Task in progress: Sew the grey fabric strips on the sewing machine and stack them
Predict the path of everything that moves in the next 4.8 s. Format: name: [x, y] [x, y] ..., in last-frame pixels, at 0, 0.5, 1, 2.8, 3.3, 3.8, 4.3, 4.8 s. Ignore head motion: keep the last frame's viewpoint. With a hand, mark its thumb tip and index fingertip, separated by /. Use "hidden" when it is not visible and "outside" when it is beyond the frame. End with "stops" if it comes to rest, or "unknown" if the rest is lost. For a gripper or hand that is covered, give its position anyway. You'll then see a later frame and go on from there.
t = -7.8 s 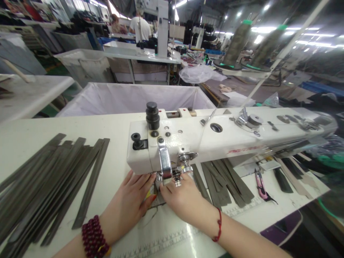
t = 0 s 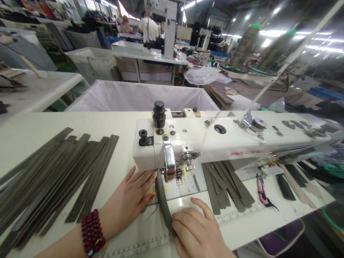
grey fabric strip: [162, 201] [160, 187] [160, 182] [157, 221] [161, 220] [162, 213] [163, 198] [161, 187]
left hand: [149, 191]/[158, 176] [151, 190]/[159, 175] [153, 191]/[160, 173] [145, 201]/[153, 183] [154, 197]/[158, 179] [155, 195]/[159, 176] [155, 191]/[161, 177] [156, 188]/[161, 178]
right hand: [181, 227]/[174, 228] [171, 202]/[170, 204] [167, 184]/[165, 183] unknown

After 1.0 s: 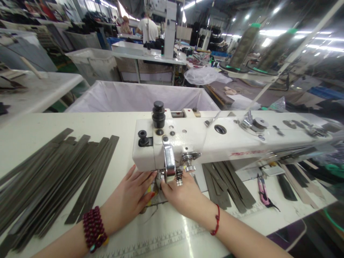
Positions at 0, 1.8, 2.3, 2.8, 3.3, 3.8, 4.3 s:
grey fabric strip: [160, 183] [159, 218] [162, 218] [163, 213] [163, 199] [161, 188] [158, 182]
left hand: [153, 191]/[160, 174] [146, 202]/[153, 184] [154, 198]/[159, 179] [155, 196]/[159, 177] [155, 191]/[161, 177] [156, 189]/[161, 178] [154, 189]/[161, 174]

